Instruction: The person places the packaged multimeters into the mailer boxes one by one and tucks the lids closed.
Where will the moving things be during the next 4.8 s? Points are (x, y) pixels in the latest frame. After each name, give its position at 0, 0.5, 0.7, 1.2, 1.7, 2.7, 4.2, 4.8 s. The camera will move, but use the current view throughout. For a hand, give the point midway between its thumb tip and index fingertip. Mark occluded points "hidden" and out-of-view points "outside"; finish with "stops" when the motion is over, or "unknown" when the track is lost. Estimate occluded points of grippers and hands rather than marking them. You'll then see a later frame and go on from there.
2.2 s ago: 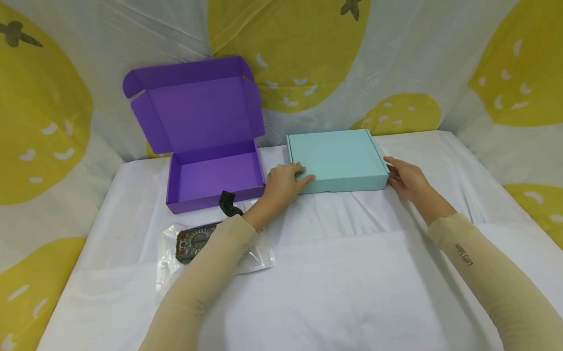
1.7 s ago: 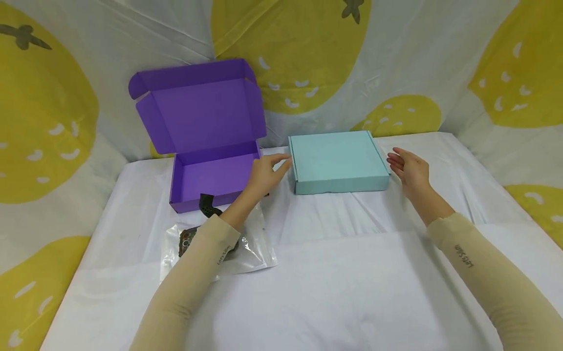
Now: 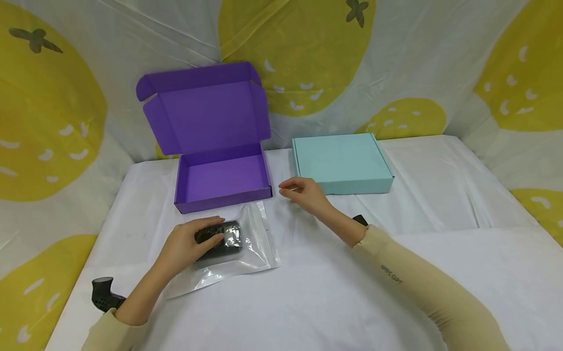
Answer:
left hand: (228, 229) (230, 243) stops
right hand: (285, 190) (274, 188) (273, 187) (269, 181) (268, 177) stops

